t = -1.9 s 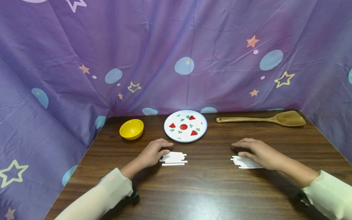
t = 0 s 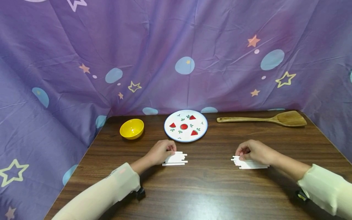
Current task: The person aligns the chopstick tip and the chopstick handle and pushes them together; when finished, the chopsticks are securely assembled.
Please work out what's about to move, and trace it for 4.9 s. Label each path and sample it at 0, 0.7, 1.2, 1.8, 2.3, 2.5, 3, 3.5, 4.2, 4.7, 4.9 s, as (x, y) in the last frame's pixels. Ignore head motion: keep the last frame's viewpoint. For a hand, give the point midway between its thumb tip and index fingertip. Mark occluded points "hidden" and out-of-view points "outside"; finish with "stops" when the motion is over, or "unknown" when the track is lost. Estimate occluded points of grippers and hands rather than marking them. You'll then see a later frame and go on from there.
white chopstick handle: (175, 153) (177, 150) (184, 149) (187, 149) (191, 149) stops
white chopstick tip: (238, 156) (234, 153) (226, 149) (217, 149) (214, 148) stops
left hand: (180, 151) (183, 149) (190, 149) (198, 149) (202, 150) stops
right hand: (240, 157) (237, 152) (230, 149) (217, 149) (210, 149) (210, 149) (210, 150) stops

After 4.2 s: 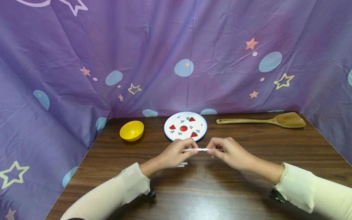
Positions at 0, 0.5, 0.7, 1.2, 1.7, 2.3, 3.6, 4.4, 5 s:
white chopstick handle: (190, 150) (191, 150) (191, 150) (190, 150) (191, 151) (191, 150) (193, 166) (178, 173) (147, 176)
white chopstick tip: (213, 150) (213, 150) (212, 149) (211, 150) (211, 150) (211, 150) (199, 144) (181, 152) (150, 150)
left hand: (202, 149) (204, 150) (204, 150) (204, 151) (204, 152) (203, 151) (204, 147) (187, 151) (156, 156)
right hand: (211, 151) (212, 152) (212, 151) (211, 151) (210, 152) (208, 151) (205, 130) (217, 141) (239, 152)

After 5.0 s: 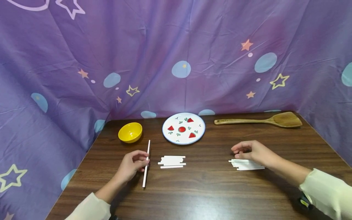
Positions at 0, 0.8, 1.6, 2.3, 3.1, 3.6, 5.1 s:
white chopstick handle: (145, 177) (132, 179) (129, 181) (129, 181) hidden hidden hidden
white chopstick tip: (149, 151) (135, 157) (136, 158) (138, 154) stops
left hand: (154, 157) (142, 162) (141, 164) (145, 158) (176, 151) (182, 153) (182, 155)
right hand: (236, 152) (238, 156) stops

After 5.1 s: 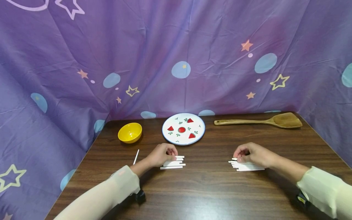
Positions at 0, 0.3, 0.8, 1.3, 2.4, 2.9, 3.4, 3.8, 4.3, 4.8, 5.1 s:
white chopstick handle: (178, 156) (178, 154) (179, 148) (186, 146) (192, 141) stops
white chopstick tip: (236, 159) (236, 157) (232, 153) (223, 149) (207, 140) (207, 141) (211, 141) stops
left hand: (182, 156) (182, 153) (186, 148) (191, 147) (201, 144) stops
right hand: (239, 159) (238, 156) (235, 152) (226, 149) (208, 141) (207, 142) (210, 142) (209, 143) stops

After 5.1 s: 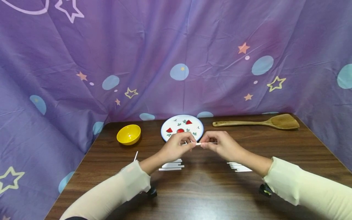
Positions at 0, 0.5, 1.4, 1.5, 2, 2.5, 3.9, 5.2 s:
white chopstick handle: (190, 144) (193, 145) (198, 167) (197, 168) (186, 174) (162, 183) (131, 184) (126, 186)
white chopstick tip: (208, 144) (211, 139) (201, 139) (200, 140) (190, 148) (169, 155) (139, 161) (134, 160)
left hand: (201, 144) (199, 144) (205, 150) (205, 150) (195, 157) (172, 166) (145, 168) (140, 170)
right hand: (205, 145) (207, 140) (205, 129) (205, 130) (211, 135) (227, 151) (235, 159) (235, 161)

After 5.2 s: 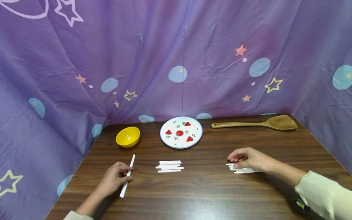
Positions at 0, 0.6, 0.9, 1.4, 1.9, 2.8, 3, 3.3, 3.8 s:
white chopstick handle: (170, 161) (170, 161) (170, 161) (170, 161) (170, 161) (177, 161) (177, 160) (176, 158) (179, 154)
white chopstick tip: (231, 164) (231, 164) (231, 164) (231, 164) (231, 164) (230, 163) (229, 162) (228, 159) (222, 155)
left hand: (139, 172) (141, 167) (154, 160) (177, 156) (182, 159) (182, 160) (181, 160) (182, 157) (186, 154)
right hand: (234, 162) (234, 162) (234, 162) (234, 163) (234, 164) (233, 163) (233, 162) (232, 160) (227, 155)

